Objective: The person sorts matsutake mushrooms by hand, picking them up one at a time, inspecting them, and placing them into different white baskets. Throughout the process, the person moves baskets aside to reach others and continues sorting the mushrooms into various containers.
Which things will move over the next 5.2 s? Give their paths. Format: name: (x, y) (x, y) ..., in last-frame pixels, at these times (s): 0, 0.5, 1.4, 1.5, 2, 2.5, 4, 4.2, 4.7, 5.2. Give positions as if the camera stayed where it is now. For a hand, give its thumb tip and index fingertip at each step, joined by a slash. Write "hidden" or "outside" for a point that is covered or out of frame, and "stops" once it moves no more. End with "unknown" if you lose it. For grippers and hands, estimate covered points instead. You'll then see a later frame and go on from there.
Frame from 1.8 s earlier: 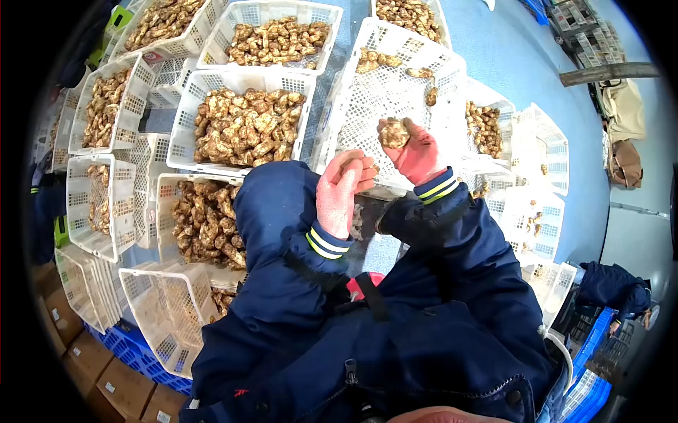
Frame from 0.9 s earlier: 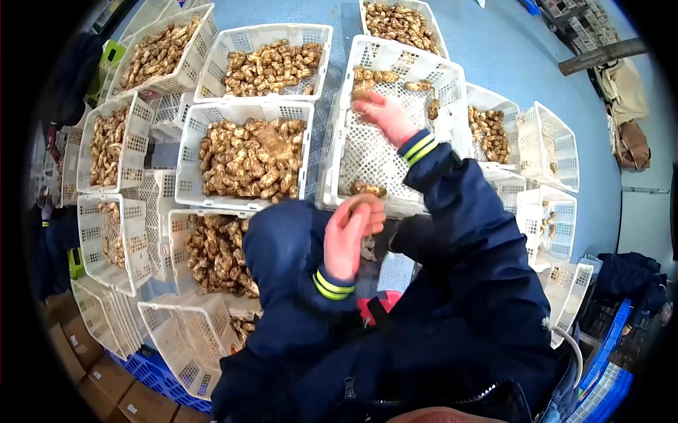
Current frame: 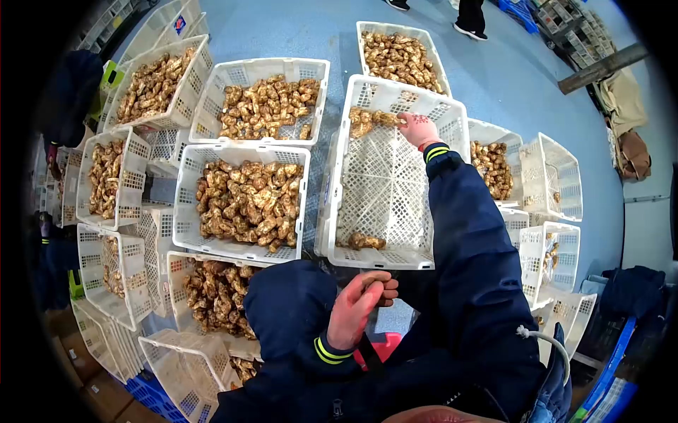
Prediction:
matsutake mushroom: (388, 118) (382, 118) (372, 260) (350, 283) (366, 293) (365, 276) (274, 247) hidden hidden hidden
matsutake mushroom: (419, 127) (419, 127) (419, 127) (419, 127) (419, 127) (419, 127) (419, 127) (419, 127) (412, 164) (387, 269)
left hand: (377, 283)/(386, 273) (375, 279)/(385, 271) (363, 281)/(373, 264) (367, 290)/(374, 273) (363, 292)/(384, 279) (367, 285)/(377, 279) (295, 270)/(336, 253) (327, 271)/(358, 259) (350, 263)/(368, 258) (366, 287)/(389, 273)
right hand: (400, 121)/(400, 114) (385, 125)/(388, 109) (398, 285)/(386, 257) (382, 308)/(374, 281) (388, 282)/(369, 267) (384, 267)/(372, 249) (479, 147)/(464, 139) (432, 124)/(435, 116) (411, 118)/(411, 110) (420, 287)/(418, 242)

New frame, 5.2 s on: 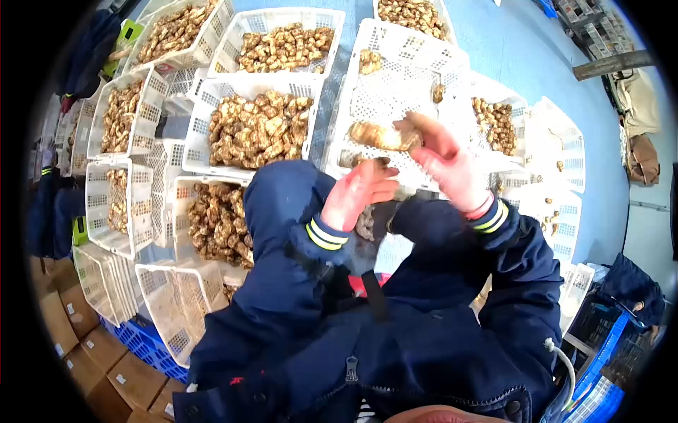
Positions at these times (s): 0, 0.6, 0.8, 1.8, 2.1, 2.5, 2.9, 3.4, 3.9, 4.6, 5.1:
matsutake mushroom: (383, 135) (343, 168) (210, 196) hidden hidden hidden hidden hidden hidden hidden hidden
matsutake mushroom: (438, 93) (438, 93) (438, 93) (392, 77) (348, 177) (210, 239) (234, 329) hidden hidden (181, 262) (190, 261)
matsutake mushroom: (360, 161) (360, 161) (360, 161) (360, 161) (360, 161) (360, 161) (361, 162) (387, 114) (402, 120) (411, 122) (414, 124)
left hand: (364, 163)/(387, 161) (333, 170)/(354, 149) (195, 201)/(209, 178) (236, 173)/(250, 158) (337, 182)/(357, 174) (203, 246)/(218, 240) (235, 324)/(243, 325) (229, 305)/(236, 303) (231, 303)/(236, 303) (185, 279)/(192, 253) (203, 273)/(189, 245)
right hand: (414, 152)/(411, 113) (423, 122)/(414, 109) (460, 70)/(455, 65) (412, 63)/(395, 57) (357, 156)/(340, 146) (369, 122)/(367, 112) (360, 162)/(354, 156) (394, 101)/(390, 92) (428, 105)/(416, 92) (437, 108)/(422, 96) (444, 109)/(429, 97)

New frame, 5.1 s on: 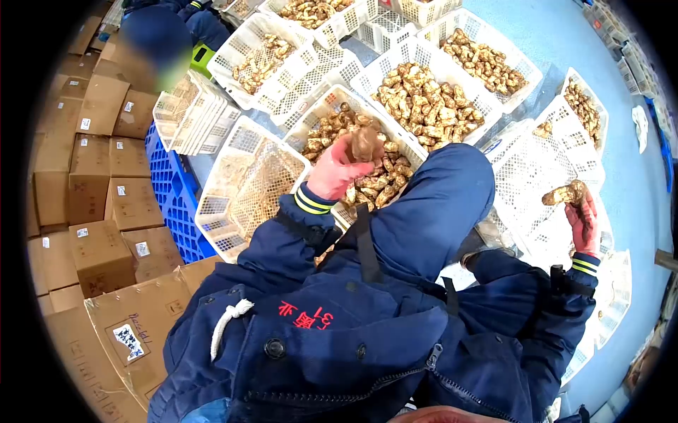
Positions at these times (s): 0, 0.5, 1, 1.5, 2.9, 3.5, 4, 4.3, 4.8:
matsutake mushroom: (363, 145) (373, 134) (387, 129) (397, 119) hidden hidden hidden hidden hidden
matsutake mushroom: (564, 194) (562, 194) (562, 194) (562, 192) (413, 111) (359, 187) hidden hidden hidden
matsutake mushroom: (543, 132) (543, 132) (543, 132) (543, 132) (543, 132) (543, 132) (543, 132) (542, 130) (592, 143)
left hand: (372, 162)/(373, 133) (368, 148)/(365, 124) (369, 130)/(402, 141) (385, 123)/(410, 126) (403, 125)/(425, 130) (351, 173)/(357, 174) (469, 113)/(472, 121) (464, 99)/(463, 105) (517, 165)/(524, 173)
right hand: (586, 198)/(580, 184) (584, 199)/(579, 185) (584, 199)/(579, 183) (586, 195)/(580, 181) (566, 143)/(548, 133) (601, 175)/(595, 168) (544, 132)/(544, 133) (544, 132)/(544, 132) (589, 160)/(595, 148)

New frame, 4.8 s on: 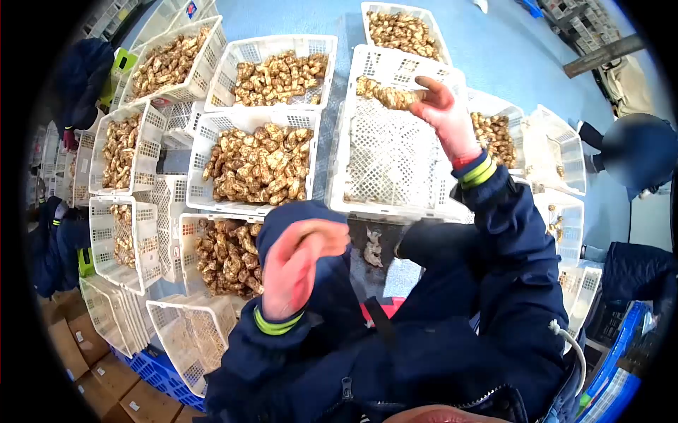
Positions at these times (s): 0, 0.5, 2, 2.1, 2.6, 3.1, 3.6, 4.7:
matsutake mushroom: (395, 97) (371, 314) hidden hidden hidden hidden hidden hidden
matsutake mushroom: (367, 87) (367, 87) (365, 79) (365, 77) (359, 108) (241, 231) (251, 300) hidden
matsutake mushroom: (360, 84) (360, 84) (360, 84) (360, 84) (360, 84) (360, 84) (360, 84) (380, 97)
left hand: (311, 236)/(331, 226) (363, 275)/(380, 261) (240, 208)/(252, 205) (238, 207)/(251, 202) (238, 215)/(250, 202) (237, 235)/(251, 224) (250, 303)/(259, 301) (230, 291)/(235, 287)
right hand: (416, 104)/(417, 80) (412, 304)/(408, 293) (358, 85)/(358, 76) (360, 80)/(361, 69) (388, 92)/(369, 86) (263, 157)/(256, 150) (389, 85)/(389, 84) (391, 103)/(386, 94)

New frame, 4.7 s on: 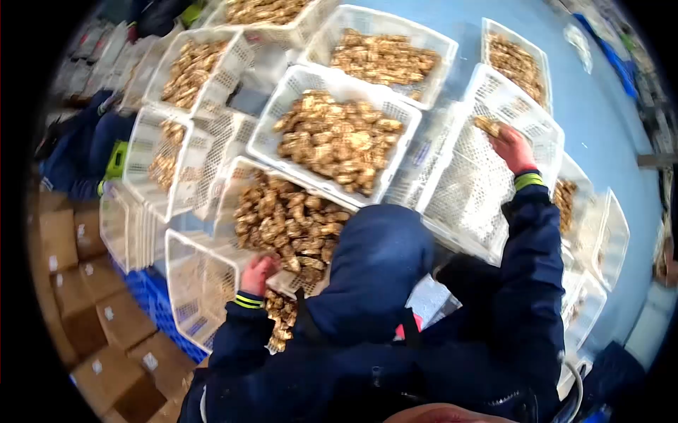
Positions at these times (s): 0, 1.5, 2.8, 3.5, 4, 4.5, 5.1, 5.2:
matsutake mushroom: (488, 126) (287, 290) (243, 264) hidden hidden hidden hidden hidden
white perforated plastic basket: (489, 164) (489, 164) (489, 164) (489, 164) (489, 164) (514, 175) (640, 342) (613, 394)
left hand: (266, 255)/(272, 252) (291, 284)/(298, 255) (229, 251)/(243, 248) (236, 243)/(268, 233) (253, 247)/(280, 241) (261, 259)/(289, 252) (311, 265)/(349, 259) (342, 257)/(381, 257)
right hand: (496, 136)/(494, 125) (282, 272)/(282, 250) (349, 186)/(346, 182) (498, 167)/(482, 150) (536, 229)/(552, 230) (541, 214)/(542, 211) (611, 351)/(613, 342) (597, 389)/(602, 379)

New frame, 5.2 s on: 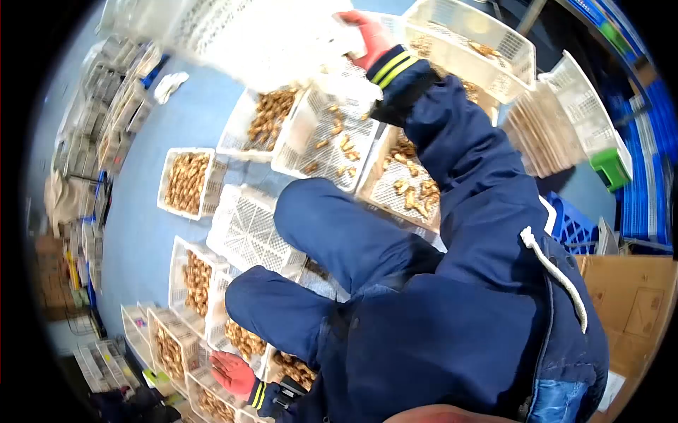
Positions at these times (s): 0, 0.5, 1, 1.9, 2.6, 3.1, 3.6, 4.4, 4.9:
white perforated plastic basket: (249, 30) (645, 140) hidden (600, 192) (545, 171) (545, 171) (545, 171) (545, 171) hidden
left hand: (214, 369)/(212, 355) (195, 316)/(197, 301) (197, 317)/(199, 301) (192, 338)/(193, 322) (234, 405)/(227, 393) (244, 419)/(235, 408) outside/(229, 411) (222, 414)/(216, 402) (205, 381)/(202, 368)
right hand: (342, 12)/(329, 15) (615, 97)/(607, 91) (635, 156)/(633, 156) (545, 178)/(545, 179) (236, 324)/(241, 333) (216, 253)/(213, 264) (235, 231)/(233, 236) (195, 119)/(198, 126) (192, 161)/(197, 162)

